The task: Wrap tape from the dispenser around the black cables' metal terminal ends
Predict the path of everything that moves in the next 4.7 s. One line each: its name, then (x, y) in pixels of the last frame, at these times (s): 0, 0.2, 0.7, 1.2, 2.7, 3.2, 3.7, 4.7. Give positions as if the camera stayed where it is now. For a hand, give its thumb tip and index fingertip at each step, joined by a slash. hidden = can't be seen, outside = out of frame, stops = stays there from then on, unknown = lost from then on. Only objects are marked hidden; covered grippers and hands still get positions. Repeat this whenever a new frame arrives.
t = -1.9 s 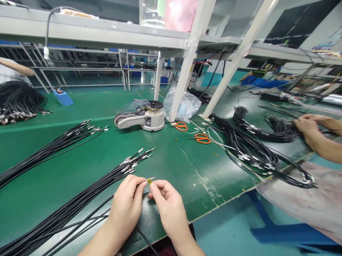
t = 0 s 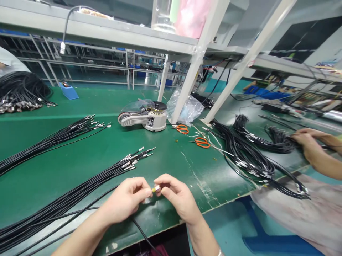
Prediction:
black cable with metal ends: (153, 189) (154, 190) (156, 195) (154, 198) (166, 231) hidden hidden hidden
piece of yellow tape: (154, 189) (157, 190) (158, 195) (160, 197) hidden hidden hidden hidden
left hand: (154, 190)/(148, 198) (156, 190)/(157, 193) (153, 194)/(157, 198) (148, 201)/(152, 203) (149, 203)/(153, 207) (131, 175)/(133, 181) (132, 176)/(133, 180) (129, 178)/(133, 175)
right hand: (158, 186)/(155, 185) (159, 187)/(159, 189) (162, 192)/(162, 200) (165, 193)/(165, 201) (171, 226)/(174, 238) (172, 126)/(171, 130) (161, 106)/(161, 108) (138, 174)/(138, 172)

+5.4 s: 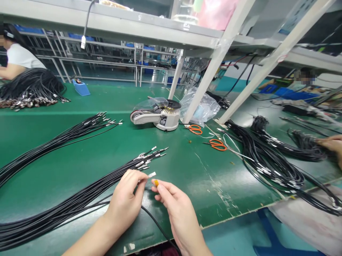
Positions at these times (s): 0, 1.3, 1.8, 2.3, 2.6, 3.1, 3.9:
piece of yellow tape: (156, 183) (153, 184) (152, 180) (151, 179) (152, 180) (150, 179) (149, 180)
left hand: (144, 180)/(148, 182) (144, 185)/(155, 180) (144, 181)/(150, 175) (145, 181)/(149, 178) (145, 181)/(148, 180) (145, 182)/(149, 181) (147, 180)/(146, 187)
right hand: (158, 182)/(153, 180) (156, 186)/(148, 180) (154, 186)/(149, 178) (160, 181)/(156, 182) (153, 183)/(152, 189) (152, 179)/(151, 184) (150, 182)/(147, 183)

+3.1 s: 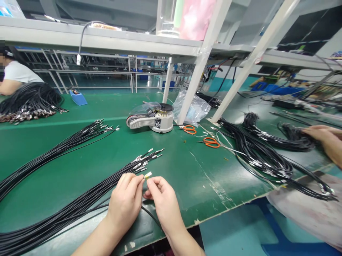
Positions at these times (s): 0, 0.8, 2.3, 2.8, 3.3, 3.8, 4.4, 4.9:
black cable with metal ends: (148, 175) (146, 177) (154, 195) (146, 198) (152, 200) (154, 203) (155, 207) hidden
piece of yellow tape: (146, 178) (145, 179) (154, 194) (152, 197) (154, 200) (156, 203) hidden hidden
left hand: (141, 181)/(145, 180) (143, 179)/(143, 186) (154, 195)/(152, 205) (129, 198)/(134, 191) (150, 199)/(153, 203) (155, 205)/(153, 190) (156, 208)/(156, 218) (139, 169)/(142, 175)
right hand: (147, 177)/(147, 182) (146, 180)/(144, 182) (154, 192)/(153, 193) (156, 193)/(156, 199) (158, 195)/(159, 202) (158, 197)/(159, 205) (157, 202)/(159, 212) (181, 192)/(181, 200)

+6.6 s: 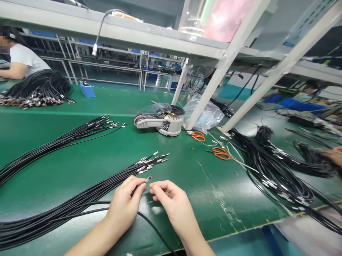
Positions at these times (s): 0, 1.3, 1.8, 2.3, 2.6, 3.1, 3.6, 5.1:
black cable with metal ends: (148, 179) (151, 185) (152, 184) (151, 183) (150, 183) (149, 184) (147, 184) (158, 206)
left hand: (144, 183)/(149, 182) (141, 192)/(153, 190) (142, 192)/(154, 187) (144, 189)/(148, 187) (143, 188)/(147, 190) (143, 189)/(146, 193) (144, 186)/(142, 197) (157, 205)/(157, 214)
right hand: (152, 186)/(151, 189) (149, 186)/(149, 194) (149, 185)/(149, 194) (153, 185)/(147, 188) (157, 190)/(153, 182) (151, 189)/(149, 192) (149, 188)/(147, 190) (161, 204)/(161, 204)

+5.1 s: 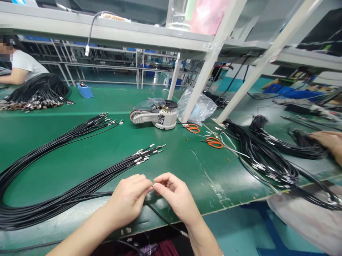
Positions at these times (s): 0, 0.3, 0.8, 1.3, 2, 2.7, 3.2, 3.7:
black cable with metal ends: (152, 186) (147, 188) (150, 191) (152, 193) (154, 196) (155, 203) (155, 199) hidden
piece of yellow tape: hidden (154, 187) (154, 190) (155, 193) (156, 195) hidden hidden hidden
left hand: (151, 186)/(152, 194) (136, 188)/(142, 176) (147, 191)/(148, 195) (150, 193)/(149, 199) (153, 197)/(150, 200) (153, 200)/(153, 209) (154, 202)/(153, 213) (134, 168)/(135, 169)
right hand: (155, 183)/(155, 185) (156, 185)/(157, 190) (156, 188)/(157, 193) (157, 189)/(158, 196) (157, 193)/(158, 198) (158, 201)/(159, 207) (158, 199)/(160, 206) unknown

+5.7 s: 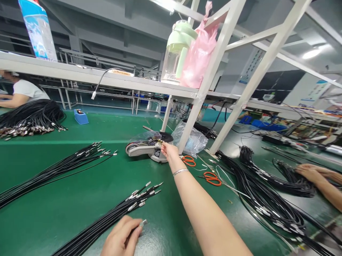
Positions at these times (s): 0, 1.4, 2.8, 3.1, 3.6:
piece of yellow tape: (161, 144) (139, 229) (137, 224) (138, 223) (137, 221)
right hand: (164, 139)/(163, 140) (138, 228)/(137, 239) (136, 223)/(134, 232) (139, 225)/(134, 225) (139, 225)/(138, 226)

